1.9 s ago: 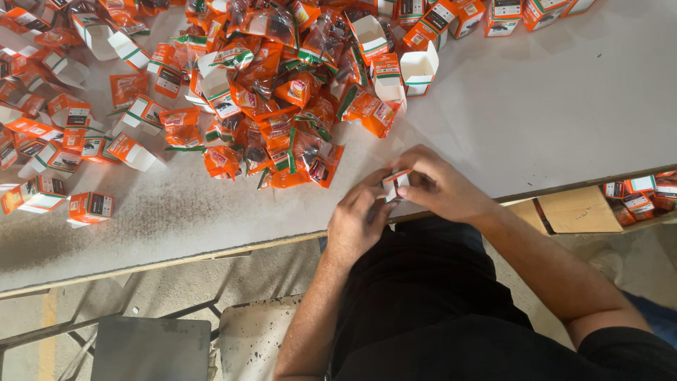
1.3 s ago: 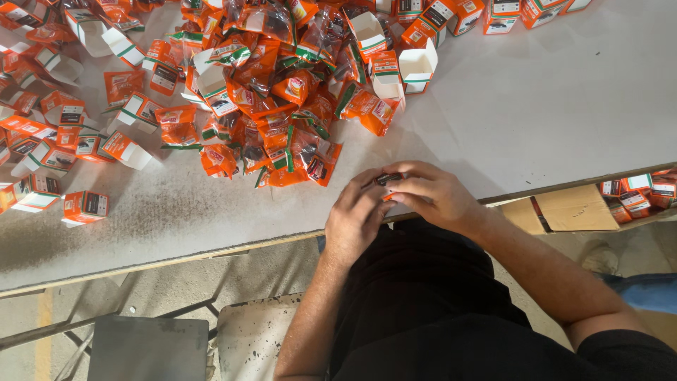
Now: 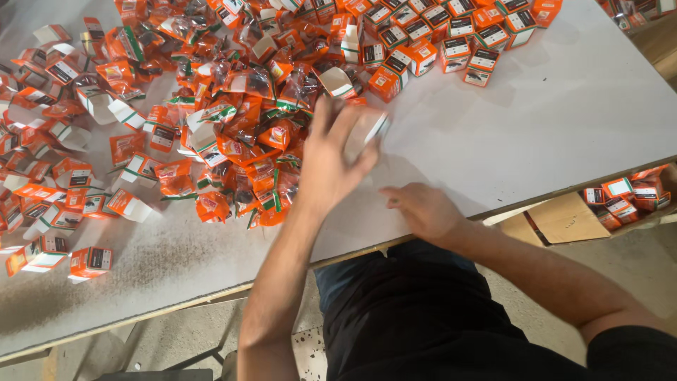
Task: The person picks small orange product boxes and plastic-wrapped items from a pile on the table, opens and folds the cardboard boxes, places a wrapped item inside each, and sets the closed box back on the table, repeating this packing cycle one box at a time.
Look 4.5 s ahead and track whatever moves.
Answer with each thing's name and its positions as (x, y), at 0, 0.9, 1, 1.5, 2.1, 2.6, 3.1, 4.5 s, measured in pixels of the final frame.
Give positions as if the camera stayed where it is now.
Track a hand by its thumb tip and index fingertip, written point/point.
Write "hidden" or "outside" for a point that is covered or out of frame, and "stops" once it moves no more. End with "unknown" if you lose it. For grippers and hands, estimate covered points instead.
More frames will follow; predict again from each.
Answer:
small orange product box: (367, 125) (364, 215) (366, 212) (365, 211) (371, 210) (370, 206) (368, 205) (369, 212)
orange plastic-wrapped item: (396, 201) (383, 197) (383, 196) (409, 215) (376, 217) (371, 213) (367, 208) hidden
left hand: (366, 150)/(364, 122) (348, 234)/(347, 223) (357, 239)/(348, 226) (373, 230)/(356, 201) (372, 228)/(363, 198) (379, 225)/(365, 196) (378, 226)/(353, 203) (372, 228)/(365, 214)
right hand: (400, 206)/(385, 192) (378, 201)/(377, 192) (382, 199)/(378, 191) (405, 230)/(407, 194) (381, 223)/(381, 203) (372, 218)/(370, 205) (380, 209)/(373, 203) (378, 225)/(373, 212)

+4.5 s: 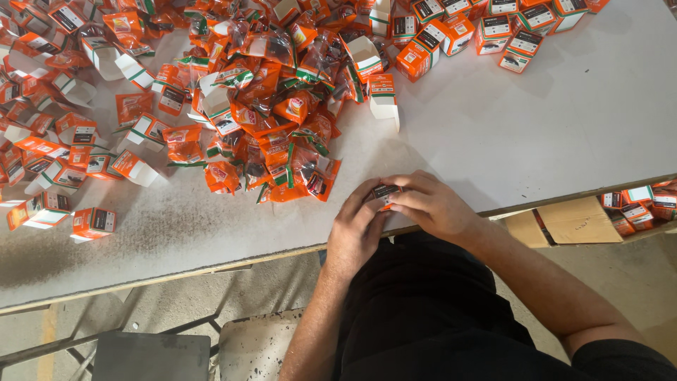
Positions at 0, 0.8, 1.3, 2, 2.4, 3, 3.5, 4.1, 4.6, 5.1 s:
small orange product box: (384, 197) (474, 54) stops
small orange product box: (383, 96) (383, 96) (388, 106) (383, 205) (381, 188) (387, 190) stops
orange plastic-wrapped item: (316, 175) (366, 144) (409, 194) (409, 197) (401, 173) (439, 189) (398, 200) (390, 193) hidden hidden
left hand: (388, 214)/(382, 199) (358, 202)/(364, 188) (373, 108)/(406, 84) (377, 196)/(366, 191) (385, 202)/(366, 196) (392, 216)/(378, 174) (397, 214)/(382, 187) (391, 216)/(376, 189) (393, 215)/(394, 193) (392, 216)/(387, 201)
right hand: (394, 211)/(391, 198) (374, 210)/(364, 167) (408, 214)/(397, 183) (396, 201)/(404, 174) (398, 180)/(402, 171) (426, 204)/(442, 161) (406, 211)/(395, 193) (399, 210)/(393, 185) (404, 213)/(398, 182) (400, 203)/(397, 185)

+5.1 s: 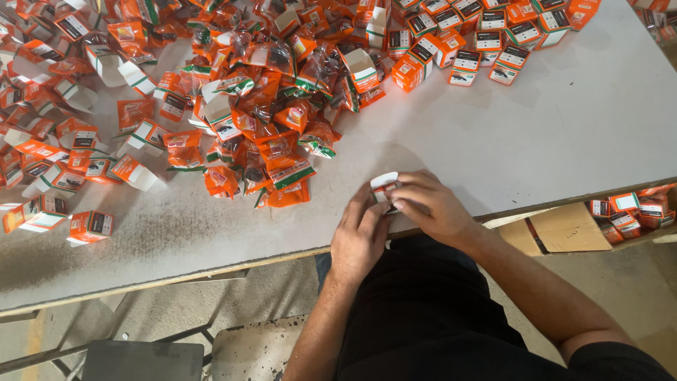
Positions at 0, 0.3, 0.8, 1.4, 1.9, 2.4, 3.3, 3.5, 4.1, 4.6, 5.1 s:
small orange product box: (386, 194) (389, 206) (391, 206) (446, 76) stops
small orange product box: (361, 70) (361, 70) (361, 70) (361, 70) (371, 81) (383, 198) (382, 190) (384, 189) (383, 188) (377, 191) (387, 191)
orange plastic-wrapped item: (318, 140) (318, 140) (318, 140) (390, 174) (392, 180) (394, 185) (414, 193) (429, 181) (414, 198) (374, 192) hidden
left hand: (390, 220)/(385, 204) (384, 217)/(370, 209) (384, 230)/(386, 215) (388, 169)/(383, 147) (366, 102)/(367, 94) (356, 223)/(375, 205) (384, 213)/(372, 179) (385, 214)/(374, 178) (386, 214)/(374, 176) (385, 217)/(373, 191) (388, 217)/(378, 190)
right hand: (398, 207)/(394, 190) (399, 221)/(388, 199) (399, 223)/(391, 204) (389, 203)/(388, 154) (411, 195)/(402, 181) (396, 192)/(398, 177) (418, 216)/(414, 179) (431, 205)/(427, 176) (411, 214)/(413, 191) (390, 217)/(378, 189) (405, 195)/(398, 188)

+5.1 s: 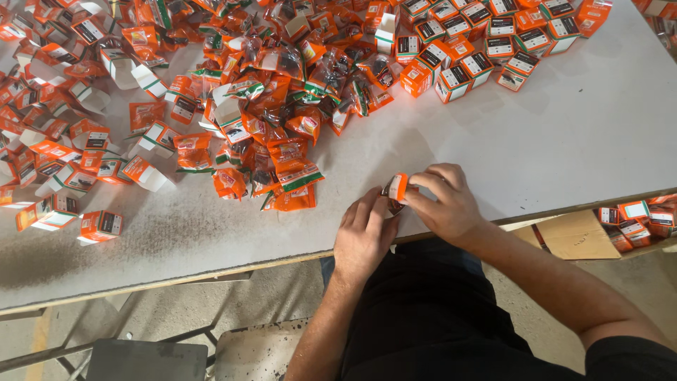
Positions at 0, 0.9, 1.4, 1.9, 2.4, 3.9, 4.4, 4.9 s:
small orange product box: (394, 195) (390, 188) (387, 185) (393, 197) (395, 205) (492, 89) stops
small orange product box: (417, 78) (417, 78) (417, 78) (417, 78) (417, 78) (420, 73) (402, 166) (393, 200)
orange plastic-wrapped item: (341, 116) (341, 116) (341, 116) (341, 116) (341, 116) (450, 171) (445, 180) (419, 190)
left hand: (394, 221)/(384, 194) (391, 215)/(382, 200) (389, 212)/(389, 196) (391, 219)/(384, 201) (391, 220)/(374, 202) (426, 84)/(419, 41) (399, 181)/(409, 143) (371, 220)/(379, 204)
right hand: (411, 199)/(404, 193) (400, 200)/(392, 184) (398, 204)/(391, 184) (395, 199)/(390, 180) (401, 217)/(393, 204) (457, 176)/(451, 162) (455, 172)/(448, 148) (405, 187)/(403, 171)

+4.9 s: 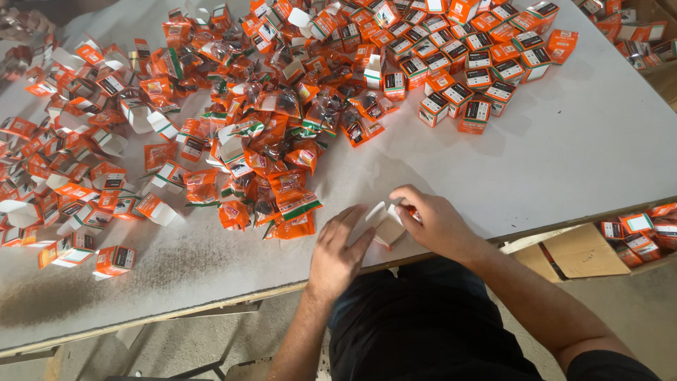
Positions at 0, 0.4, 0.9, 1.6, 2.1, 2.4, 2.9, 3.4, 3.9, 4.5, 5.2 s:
small orange product box: (386, 224) (387, 225) (383, 221) (380, 216) (384, 224) (381, 221) (381, 219) (382, 221) (387, 232) (384, 228) (463, 119)
orange plastic-wrapped item: (414, 213) (404, 216) (391, 222) (382, 215) (387, 232) (382, 227) hidden hidden hidden hidden hidden
orange plastic-wrapped item: (372, 105) (372, 105) (372, 105) (372, 105) (372, 105) (372, 105) (372, 105) (372, 105) (372, 105) (372, 105) (402, 141)
left hand: (367, 244)/(372, 229) (395, 244)/(380, 218) (397, 242)/(377, 206) (392, 241)/(367, 210) (396, 242)/(375, 208) (392, 240)/(377, 217) (381, 246)/(382, 220) (384, 241)/(378, 231) (386, 245)/(373, 235) (387, 241)/(380, 233) (402, 135)/(398, 129)
right hand: (396, 211)/(394, 196) (395, 219)/(396, 204) (406, 237)/(404, 214) (396, 243)/(380, 212) (382, 230)/(384, 218) (393, 237)/(384, 222) (390, 243)/(382, 210) (390, 237)/(380, 217) (395, 240)/(383, 227) (404, 242)/(388, 228) (415, 186)/(429, 139)

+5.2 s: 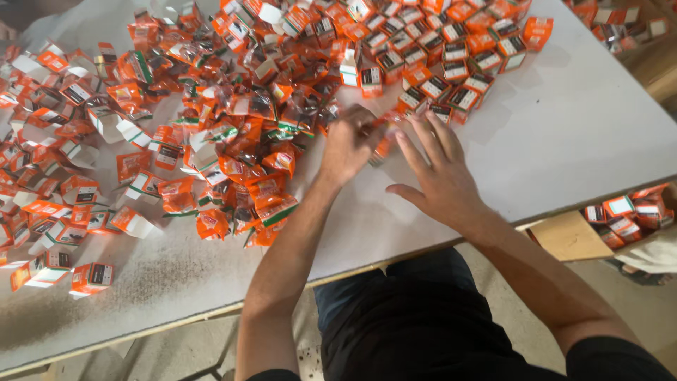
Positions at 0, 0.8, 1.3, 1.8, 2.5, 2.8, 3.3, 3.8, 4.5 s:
small orange product box: (349, 68) (350, 71) (361, 228) (363, 228) (356, 225) (367, 224) (374, 222) (270, 319) hidden
orange plastic-wrapped item: (379, 140) (417, 207) (383, 221) (387, 224) (360, 229) (371, 236) (375, 235) (394, 231) hidden
left hand: (379, 133)/(375, 127) (357, 82)/(352, 71) (368, 249)/(348, 229) (372, 248)/(354, 245) (371, 247)/(349, 210) (377, 249)/(367, 227) (369, 254)/(365, 228) (283, 317)/(278, 321) (211, 198)/(197, 170)
right hand: (393, 186)/(403, 139) (427, 209)/(411, 195) (372, 224)/(364, 206) (373, 224)/(384, 205) (385, 249)/(359, 232) (374, 241)/(372, 230) (399, 243)/(378, 225) (406, 250)/(387, 240) (428, 213)/(416, 205)

